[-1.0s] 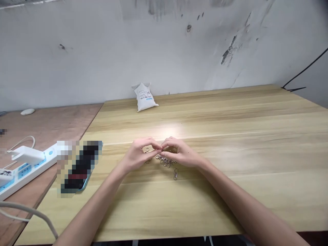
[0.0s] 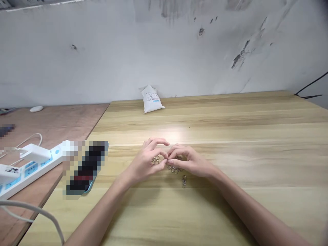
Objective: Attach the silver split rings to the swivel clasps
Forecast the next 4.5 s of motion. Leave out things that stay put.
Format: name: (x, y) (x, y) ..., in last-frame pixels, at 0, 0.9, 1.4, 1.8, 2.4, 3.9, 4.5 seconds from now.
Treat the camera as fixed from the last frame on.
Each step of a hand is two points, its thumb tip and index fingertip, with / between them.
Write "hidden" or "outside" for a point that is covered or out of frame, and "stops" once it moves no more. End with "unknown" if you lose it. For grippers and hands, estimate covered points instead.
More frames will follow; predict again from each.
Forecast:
silver split ring: (168, 160) (164, 152) (163, 157) (164, 150) (166, 151) hidden hidden
silver swivel clasp: (169, 161) (166, 152) (164, 156) (167, 149) (167, 151) (169, 152) (170, 151)
left hand: (164, 158)/(167, 161) (162, 151)/(163, 152) (162, 153)/(164, 155) (161, 151)/(163, 152) (165, 153)/(165, 149) (152, 153)/(155, 153) (155, 159)/(155, 159)
right hand: (168, 161)/(168, 166) (167, 155)/(167, 159) (166, 163)/(159, 168) (170, 150)/(166, 150) (168, 152)/(164, 151) (171, 149)/(172, 151) (171, 149)/(171, 151)

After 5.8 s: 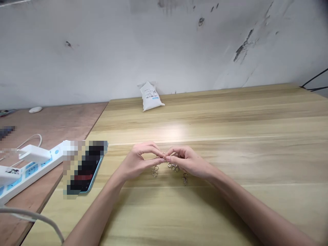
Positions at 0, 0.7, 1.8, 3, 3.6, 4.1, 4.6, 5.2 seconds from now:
silver swivel clasp: (166, 158) (166, 151) (167, 152) (166, 151) (165, 153) (165, 153) (165, 153) hidden
silver split ring: (164, 159) (164, 157) (165, 153) (163, 147) (163, 148) (163, 149) stops
silver swivel clasp: hidden hidden hidden hidden hidden hidden (172, 158) (166, 153)
left hand: (164, 161)/(166, 159) (165, 160)/(165, 160) (164, 153)/(165, 153) (159, 147)/(163, 147) (161, 150)/(163, 151) stops
right hand: (166, 157)/(163, 163) (166, 150)/(165, 156) (165, 151)/(166, 156) (172, 147)/(163, 148) (171, 148)/(167, 147) (174, 147)/(171, 149) (175, 157)/(178, 160) (170, 154)/(173, 157)

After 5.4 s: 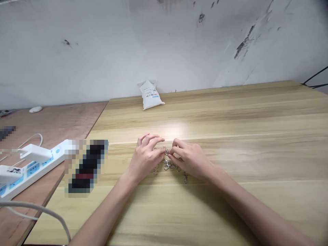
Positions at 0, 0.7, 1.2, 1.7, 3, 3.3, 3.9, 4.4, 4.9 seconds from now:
silver swivel clasp: (167, 152) (168, 151) (167, 151) (167, 152) (167, 148) (167, 149) hidden hidden (147, 135)
left hand: (163, 149)/(165, 153) (165, 149)/(166, 153) (164, 149)/(164, 152) (164, 152)/(166, 151) (158, 148)/(160, 150) (160, 148)/(161, 150) (149, 143)/(151, 141) (161, 149)/(162, 150) (162, 150)/(162, 153)
right hand: (171, 153)/(175, 157) (168, 150)/(170, 149) (170, 150)/(171, 153) (170, 153)/(169, 154) (171, 147)/(172, 152) (170, 147)/(170, 153) (171, 152)/(172, 154) (176, 151)/(175, 155) (168, 154)/(167, 156)

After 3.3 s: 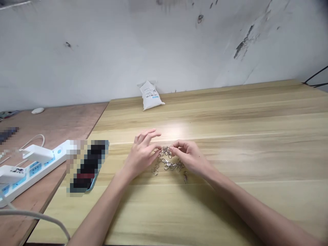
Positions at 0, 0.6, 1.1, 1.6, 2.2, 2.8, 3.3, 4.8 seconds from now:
silver swivel clasp: (167, 149) hidden hidden (147, 135) stops
silver split ring: hidden (162, 153) (162, 150) (164, 152) (167, 151) (163, 146) (163, 147) (165, 151)
left hand: (160, 147)/(161, 149) (150, 143)/(151, 141) (161, 149)/(162, 150) (162, 150)/(162, 153) (165, 151)/(169, 153) (161, 146)/(163, 148) (161, 148)/(163, 149) (165, 154)/(165, 153)
right hand: (170, 147)/(170, 153) (171, 152)/(173, 154) (177, 150)/(176, 155) (169, 154)/(167, 155) (169, 149)/(174, 160) (176, 153)/(178, 158) (177, 153)/(180, 158) (173, 154)/(171, 156)

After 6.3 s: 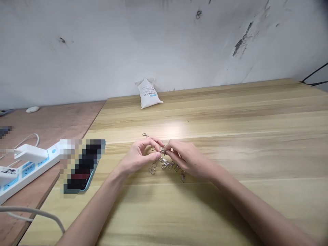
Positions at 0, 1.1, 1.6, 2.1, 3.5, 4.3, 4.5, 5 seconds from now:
silver split ring: (161, 152) (162, 149) (160, 148) (148, 140) hidden hidden hidden hidden
silver swivel clasp: (163, 151) (166, 148) (164, 148) (150, 138) stops
silver split ring: hidden hidden hidden (158, 153) (159, 150) (163, 152) stops
silver swivel clasp: hidden hidden hidden (178, 149) (173, 147) (166, 150) (167, 151) (166, 154)
left hand: (160, 154)/(158, 155) (161, 151)/(165, 150) (157, 147)/(158, 150) (146, 141)/(148, 139) (158, 149)/(161, 149) (162, 152)/(162, 154) (163, 153)/(163, 156) (163, 151)/(162, 153)
right hand: (169, 152)/(169, 156) (172, 145)/(170, 148) (170, 146)/(170, 148) (179, 151)/(182, 151) (177, 143)/(179, 149) (170, 150)/(171, 152) (170, 150)/(170, 152) (161, 156)/(160, 152)

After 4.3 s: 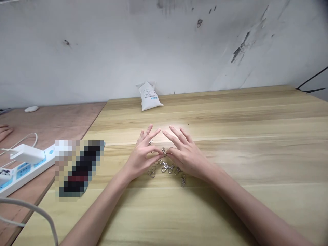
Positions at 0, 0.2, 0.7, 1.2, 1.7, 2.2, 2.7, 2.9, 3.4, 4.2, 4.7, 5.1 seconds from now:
silver split ring: (163, 154) (165, 157) (165, 155) (164, 153) (165, 150) (162, 150) (161, 150) (160, 150) (151, 141) hidden hidden hidden
silver swivel clasp: (166, 153) (167, 154) (166, 156) (165, 154) (166, 151) (164, 151) (163, 150) (163, 150) (153, 143) (151, 142) (151, 142) hidden
left hand: (162, 154)/(162, 157) (163, 156)/(163, 159) (163, 154)/(162, 156) (162, 152)/(162, 155) (162, 151)/(162, 152) (162, 151)/(160, 148) (162, 151)/(160, 152) (160, 150)/(159, 152) (150, 141)/(151, 142) (151, 149)/(152, 153) (150, 147)/(150, 151) (151, 148)/(153, 150)
right hand: (170, 153)/(171, 155) (170, 153)/(170, 155) (161, 158)/(160, 155) (164, 153)/(162, 153) (169, 153)/(164, 151) (170, 152)/(167, 153) (170, 152)/(168, 153) (170, 152)/(169, 154) (169, 150)/(168, 151) stops

